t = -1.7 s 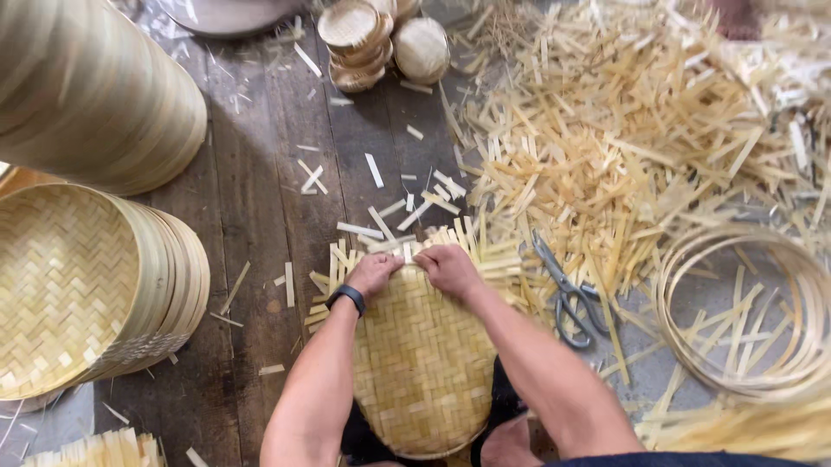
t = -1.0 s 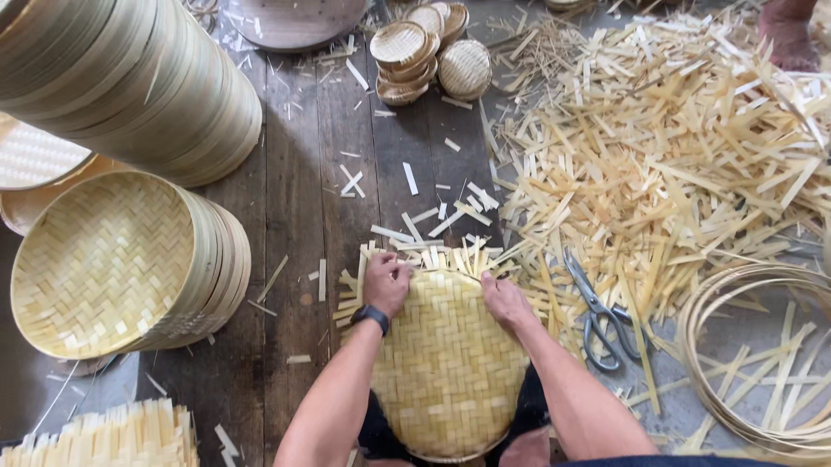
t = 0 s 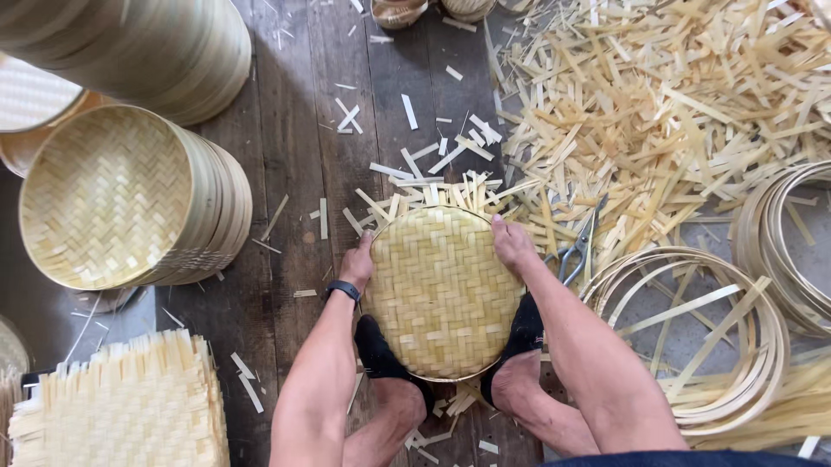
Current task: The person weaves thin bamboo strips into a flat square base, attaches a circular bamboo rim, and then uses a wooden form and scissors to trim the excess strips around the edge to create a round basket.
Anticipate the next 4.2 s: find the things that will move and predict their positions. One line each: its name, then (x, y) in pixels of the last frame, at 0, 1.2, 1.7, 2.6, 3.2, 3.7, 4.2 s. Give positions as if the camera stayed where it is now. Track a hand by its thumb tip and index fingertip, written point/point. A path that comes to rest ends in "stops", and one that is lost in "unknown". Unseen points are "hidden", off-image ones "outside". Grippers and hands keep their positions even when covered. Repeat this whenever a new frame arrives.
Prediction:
round woven bamboo basket: (439, 293) (441, 273) (456, 295) (449, 300) (440, 290) stops
round wooden form with two handles: hidden hidden (453, 290) (445, 299) (440, 288) stops
metal scissors: (580, 244) (580, 244) (580, 244) (580, 244) (580, 244) (565, 233) (575, 234)
left hand: (367, 230)/(372, 254) (346, 264)/(362, 276) (354, 273)/(376, 267) (434, 240)/(420, 202) (439, 245)/(416, 208) (458, 289)/(409, 256) (455, 290)/(406, 259)
right hand: (496, 218)/(498, 235) (512, 256)/(527, 264) (551, 261)/(526, 256) (573, 308)/(584, 299) (546, 269)/(557, 266) (552, 276)/(575, 264) (477, 210)/(490, 201)

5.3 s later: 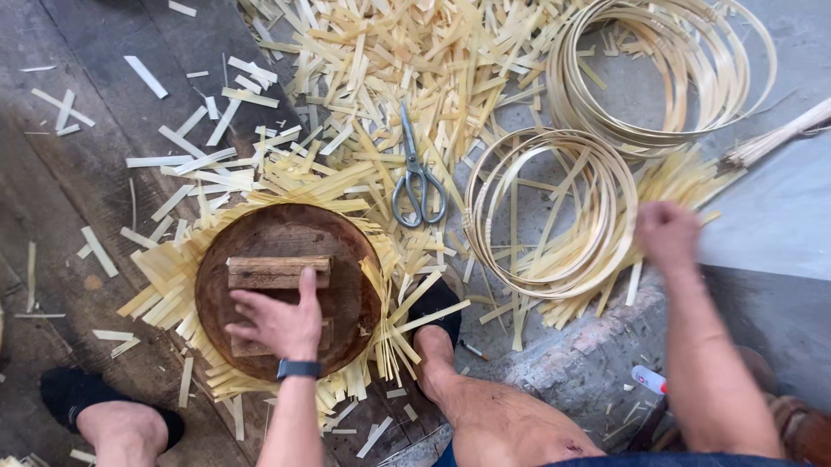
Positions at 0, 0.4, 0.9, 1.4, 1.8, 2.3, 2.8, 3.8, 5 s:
metal scissors: (414, 169) (409, 169) (466, 265) (397, 234) (392, 226) (374, 211) (367, 209) (347, 220) (373, 224)
left hand: (309, 268)/(226, 295) (312, 248)/(230, 294) (324, 247)/(229, 269) (327, 250)/(229, 271) (333, 264)/(233, 268) (337, 281)/(238, 263) (341, 304)/(252, 257) (324, 323)/(294, 265) (297, 354)/(321, 309)
right hand: (643, 208)/(640, 211) (409, 217)/(429, 195) (458, 290)/(480, 274) (414, 255)/(425, 240) (399, 234)/(399, 208) (388, 226)/(400, 205) (379, 223)/(390, 199) (362, 227)/(374, 203) (377, 228)/(387, 209)

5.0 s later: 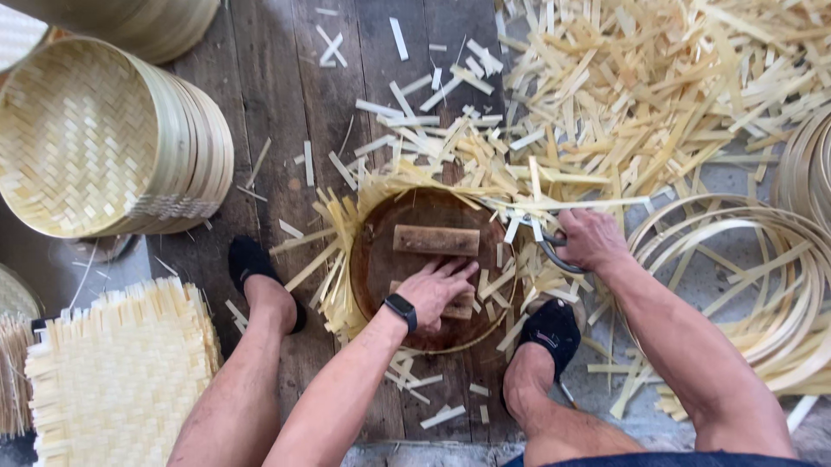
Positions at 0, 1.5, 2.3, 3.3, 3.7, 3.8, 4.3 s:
round woven bamboo basket: (434, 270) (416, 269) (419, 273) (418, 273) (417, 278) (420, 274) (425, 276)
round wooden form with two handles: (434, 269) (415, 269) (419, 273) (417, 273) (417, 278) (420, 274) (425, 276)
metal scissors: (540, 233) (522, 236) (512, 235) (532, 247) (541, 253) (543, 251) (522, 222)
left hand: (434, 318)/(468, 290) (476, 293)/(413, 234) (460, 321)/(435, 240) (456, 316)/(448, 256) (434, 318)/(454, 275) (437, 319)/(455, 275) (429, 329)/(459, 289)
right hand: (546, 238)/(562, 225) (541, 243)/(546, 225) (531, 235)/(541, 223) (532, 242)/(543, 224) (541, 253)/(538, 225) (538, 245)/(545, 219) (540, 216)/(541, 207)

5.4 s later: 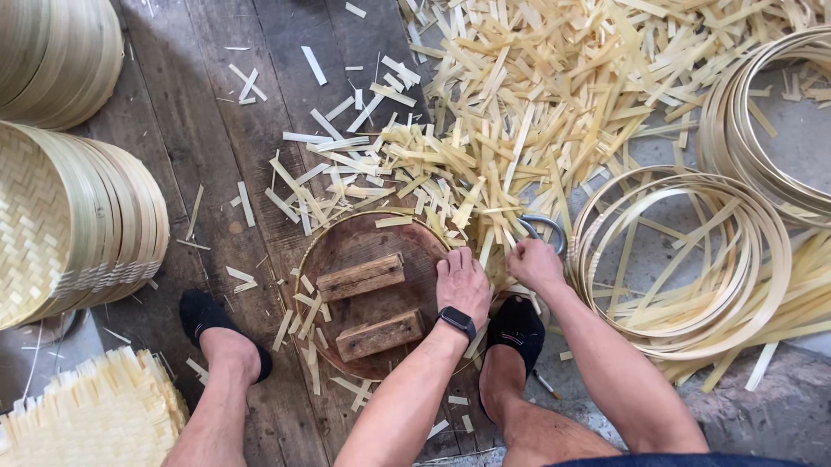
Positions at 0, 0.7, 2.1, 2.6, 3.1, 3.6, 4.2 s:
round woven bamboo basket: (379, 294) (379, 294) (379, 294) (399, 297) (375, 298) (379, 298) (377, 289)
long bamboo strip: (517, 162) (511, 201) (221, 155) hidden hidden hidden hidden
left hand: (486, 282)/(471, 266) (489, 281)/(491, 273) (254, 187)/(266, 187) (434, 203)/(425, 203) (419, 220)/(405, 215) (379, 195)/(380, 202) (328, 232)/(318, 228)
right hand: (509, 254)/(518, 252) (669, 317)/(651, 314) (801, 318)/(799, 316) (623, 309)/(630, 298) (455, 275)/(458, 272) (453, 283)/(461, 279) (450, 289)/(455, 286)

